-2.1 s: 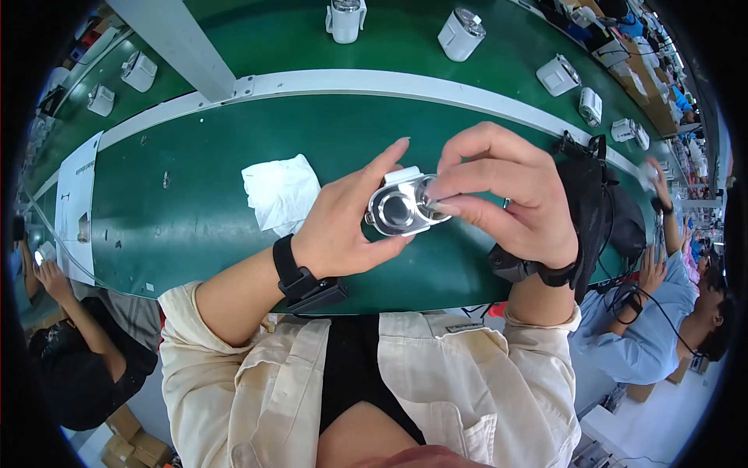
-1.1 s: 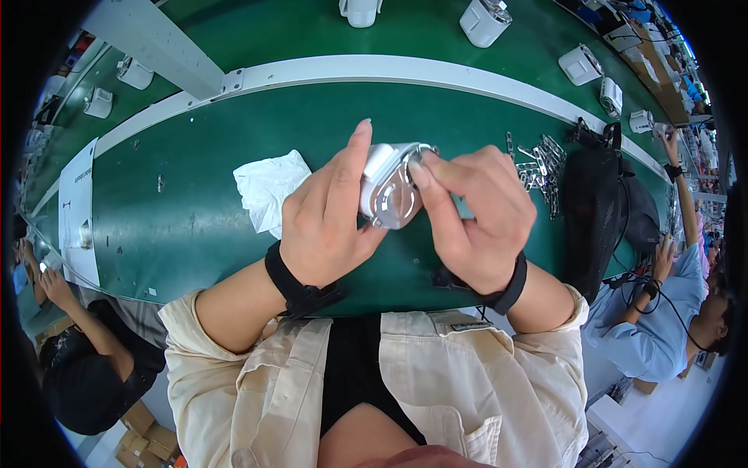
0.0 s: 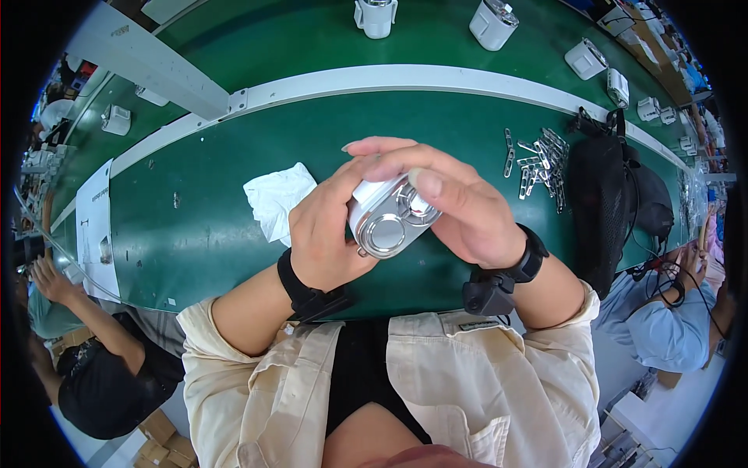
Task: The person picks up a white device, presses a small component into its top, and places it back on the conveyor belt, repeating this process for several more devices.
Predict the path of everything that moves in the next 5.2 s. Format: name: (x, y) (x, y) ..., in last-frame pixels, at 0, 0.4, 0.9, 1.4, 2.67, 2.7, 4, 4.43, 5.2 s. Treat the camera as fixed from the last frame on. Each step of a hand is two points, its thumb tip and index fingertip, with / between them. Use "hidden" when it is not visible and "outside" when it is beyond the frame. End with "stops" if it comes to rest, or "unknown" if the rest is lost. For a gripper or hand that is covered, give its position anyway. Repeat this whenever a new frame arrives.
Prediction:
white device with chrome top: (393, 213) (390, 202) (380, 171) (318, 26) (450, 18) stops
white device with chrome top: (493, 23) (493, 23) (493, 23) (493, 23) (361, 190) (361, 188) (365, 190) (368, 199) (370, 196)
left hand: (401, 220)/(371, 160) (395, 211)/(368, 146) (390, 194)/(355, 128) (365, 151)/(282, 105) (402, 191)/(341, 114) (399, 190)/(341, 114) (389, 193)/(347, 125) (393, 198)/(361, 139) (390, 196)/(358, 140)
right hand: (423, 180)/(374, 176) (422, 177)/(384, 148) (396, 140)/(366, 129) outside (398, 178)/(403, 159) (400, 176)/(405, 159) (392, 153)/(360, 149) (397, 169)/(361, 164) (390, 170)/(350, 161)

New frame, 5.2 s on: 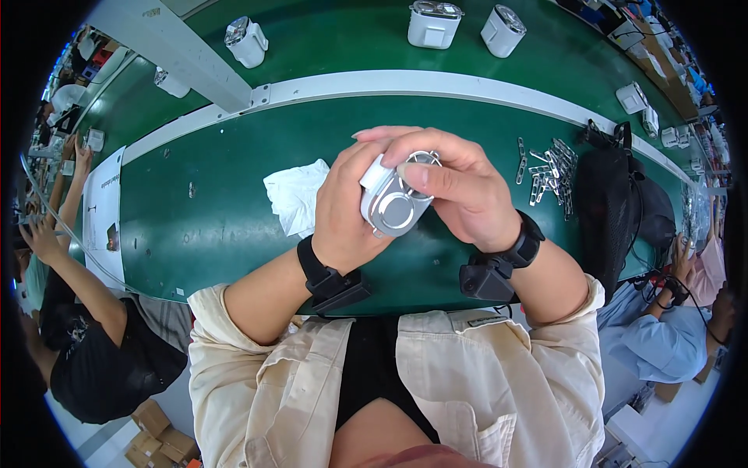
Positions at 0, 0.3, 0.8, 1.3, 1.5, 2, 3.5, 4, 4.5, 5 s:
white device with chrome top: (397, 193) (392, 179) (362, 26) (383, 23) stops
white device with chrome top: (503, 30) (503, 30) (503, 30) (537, 39) (513, 48) (392, 177) (398, 191) (399, 194) (399, 193) (399, 205)
left hand: (410, 198)/(386, 141) (411, 196)/(377, 132) (408, 166)/(342, 103) (412, 171)/(352, 107) (414, 177)/(350, 105) (421, 208)/(367, 123) (426, 225)/(382, 139) (425, 223)/(387, 140) (420, 215)/(386, 140) (413, 212)/(376, 148)
right hand: (417, 170)/(379, 160) (409, 146)/(374, 142) (382, 2)/(371, 6) (526, 31)/(553, 22) (514, 59)/(524, 35) (442, 199)/(440, 146) (453, 202)/(434, 159) (455, 205)/(433, 159) (454, 207)/(428, 161) (432, 189)/(389, 149)

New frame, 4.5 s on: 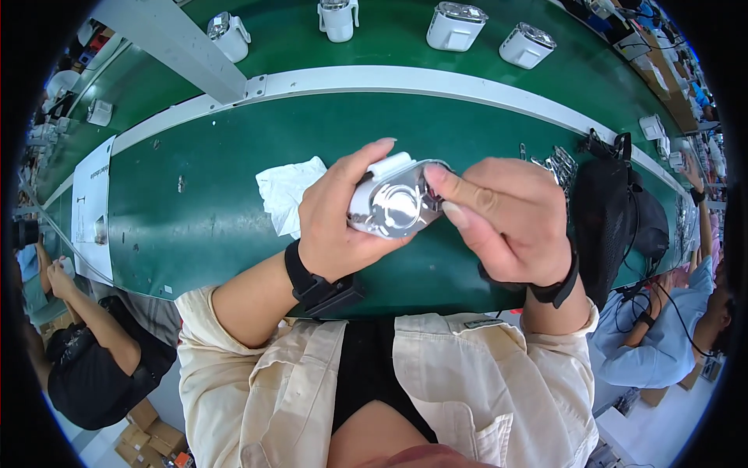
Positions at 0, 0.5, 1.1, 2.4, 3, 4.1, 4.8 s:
white device with chrome top: (397, 199) (402, 214) (401, 218) (402, 222) (400, 228) (400, 228) (384, 65)
left hand: (417, 221)/(387, 143) (410, 218)/(378, 153) (407, 216)/(372, 159) (432, 256)/(415, 165) (434, 289)/(411, 173) (432, 292)/(417, 177) (425, 215)/(342, 110)
right hand: (456, 219)/(432, 170) (436, 201)/(391, 155) (441, 191)/(384, 156) (414, 200)/(378, 177) (407, 214)/(375, 192) (410, 217)/(377, 199) (382, 45)/(372, 42)

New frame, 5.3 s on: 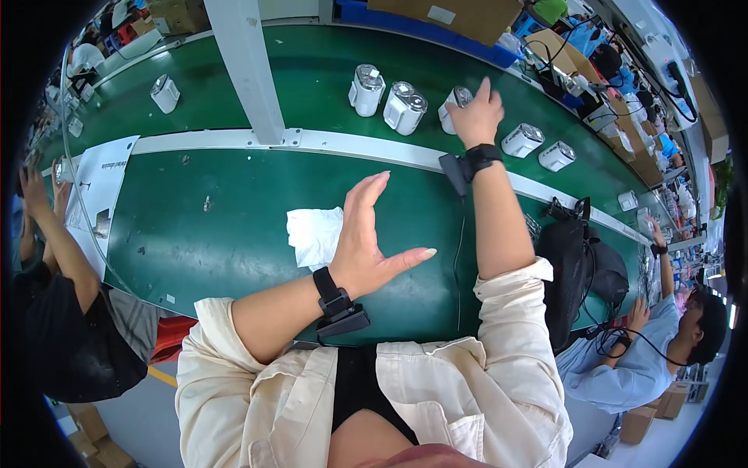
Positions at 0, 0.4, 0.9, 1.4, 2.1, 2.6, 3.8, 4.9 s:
white device with chrome top: (456, 111) (431, 231) (423, 244) (424, 245) (422, 252) (419, 247) (418, 259) (381, 202)
left hand: (426, 255)/(384, 173) (431, 277)/(397, 180) (422, 258)/(403, 186) (417, 252)/(400, 188) (420, 269)/(412, 196) (413, 250)/(404, 191) (414, 265)/(399, 195) (399, 211)/(360, 156)
right hand: (461, 92)/(480, 79) (452, 245)/(431, 198) (446, 267)/(460, 240) (453, 264)/(460, 244) (454, 260)/(451, 235) (439, 263)/(439, 232) (437, 256)/(408, 217) (392, 162)/(362, 169)

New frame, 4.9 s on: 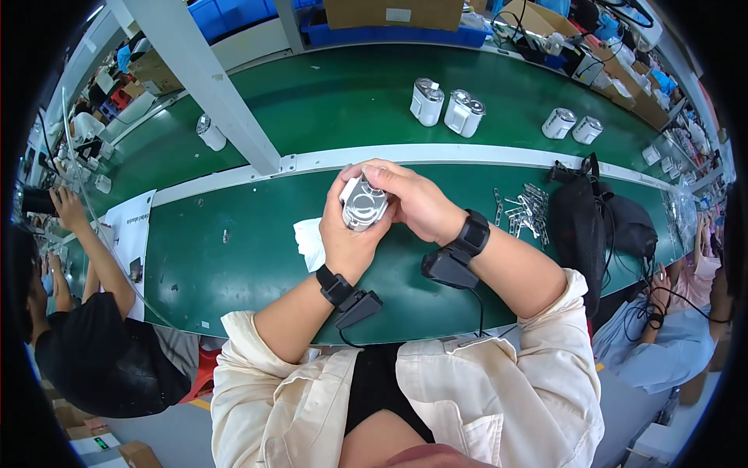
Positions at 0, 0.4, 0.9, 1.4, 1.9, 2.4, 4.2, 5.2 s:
white device with chrome top: (365, 201) (363, 115) (479, 117) stops
white device with chrome top: (427, 102) (427, 102) (435, 105) (405, 228) (412, 234) (411, 235) (414, 247) (417, 259)
left hand: (393, 208)/(346, 166) (392, 198)/(326, 162) (402, 207)/(339, 163) (427, 251)/(390, 178) (414, 239)/(405, 183) (407, 233)/(404, 185) (411, 237)/(408, 195) (420, 239)/(417, 208)
right hand: (368, 163)/(346, 176) (359, 86)/(363, 92) (440, 107)/(454, 79) (429, 234)/(424, 189) (431, 224)/(429, 218) (428, 225)/(427, 223) (426, 215)/(408, 212) (426, 234)/(409, 220)

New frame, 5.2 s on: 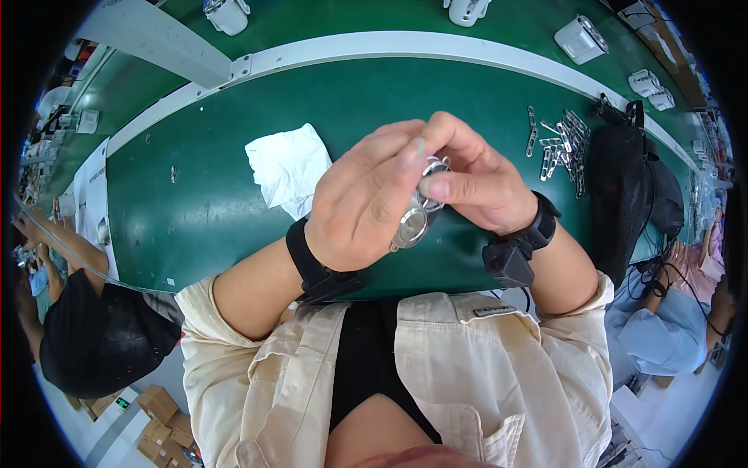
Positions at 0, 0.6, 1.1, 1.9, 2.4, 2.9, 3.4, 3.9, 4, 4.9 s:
white device with chrome top: (418, 205) (398, 173) (400, 168) outside outside stops
white device with chrome top: (227, 14) (227, 14) (227, 14) (227, 14) outside (360, 146) (410, 168) (395, 155) (395, 155) (389, 162)
left hand: (424, 172)/(426, 135) (419, 175)/(386, 90) (425, 175)/(395, 85) (425, 148)/(328, 62) (417, 146)/(322, 71) (423, 182)/(320, 76) (416, 175)/(371, 84) (409, 168)/(346, 77) (408, 165)/(345, 76) (408, 178)/(337, 86)
right hand: (437, 175)/(410, 148) (430, 144)/(390, 123) (434, 140)/(391, 118) outside outside (396, 179)/(367, 109) (451, 168)/(452, 151) (437, 156)/(452, 166) (437, 153)/(453, 166) (424, 158)/(408, 127)

